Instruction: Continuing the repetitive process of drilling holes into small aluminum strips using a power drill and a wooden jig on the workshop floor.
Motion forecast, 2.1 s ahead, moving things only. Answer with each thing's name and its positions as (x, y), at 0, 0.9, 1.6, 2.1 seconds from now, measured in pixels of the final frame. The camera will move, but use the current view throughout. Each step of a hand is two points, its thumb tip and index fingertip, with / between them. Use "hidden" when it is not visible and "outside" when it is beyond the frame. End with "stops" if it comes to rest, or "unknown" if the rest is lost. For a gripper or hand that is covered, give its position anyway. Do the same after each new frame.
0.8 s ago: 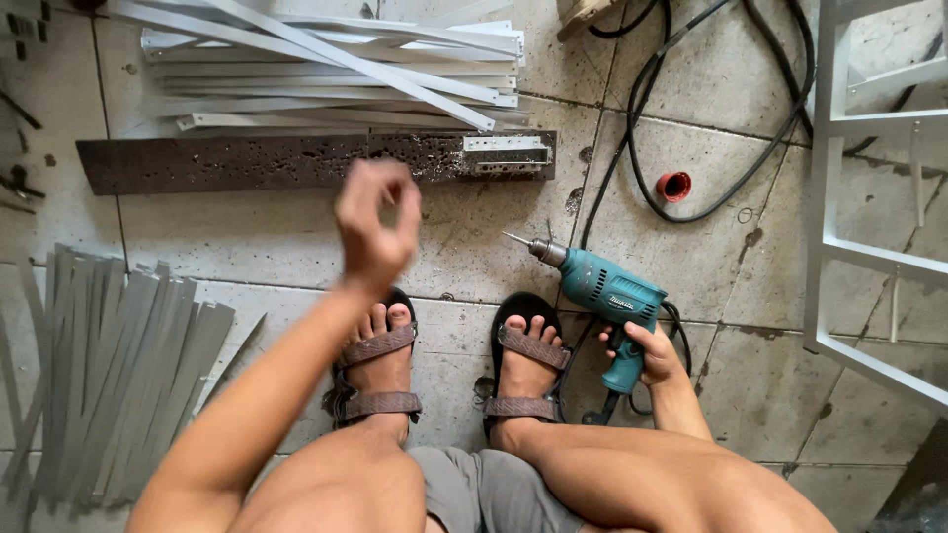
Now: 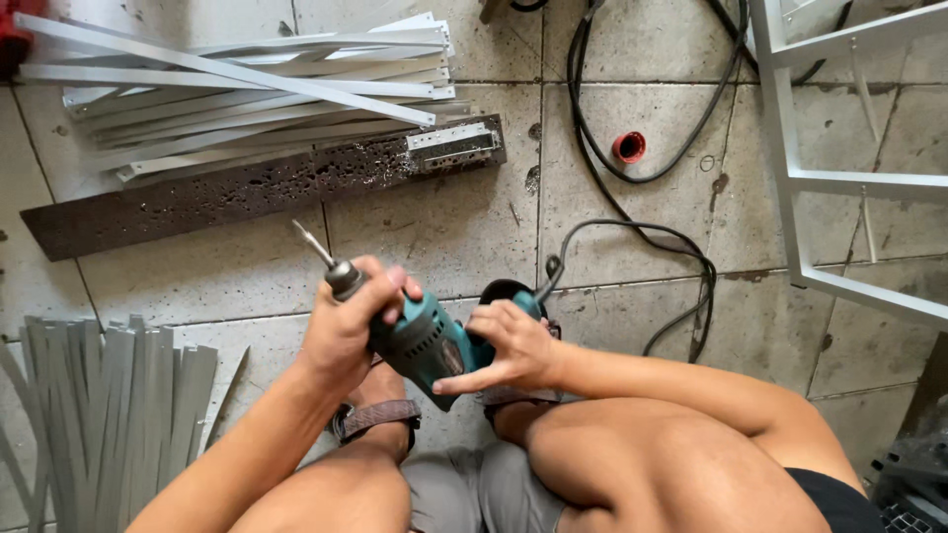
teal power drill: (419, 338) (441, 344) (447, 319) (445, 324)
left hand: (401, 272)/(394, 300) (456, 297)/(449, 313) (439, 278)/(429, 265) (459, 287)/(412, 276)
right hand: (451, 365)/(433, 385) (514, 226)/(520, 213) (426, 231)/(420, 223) (434, 242)/(429, 234)

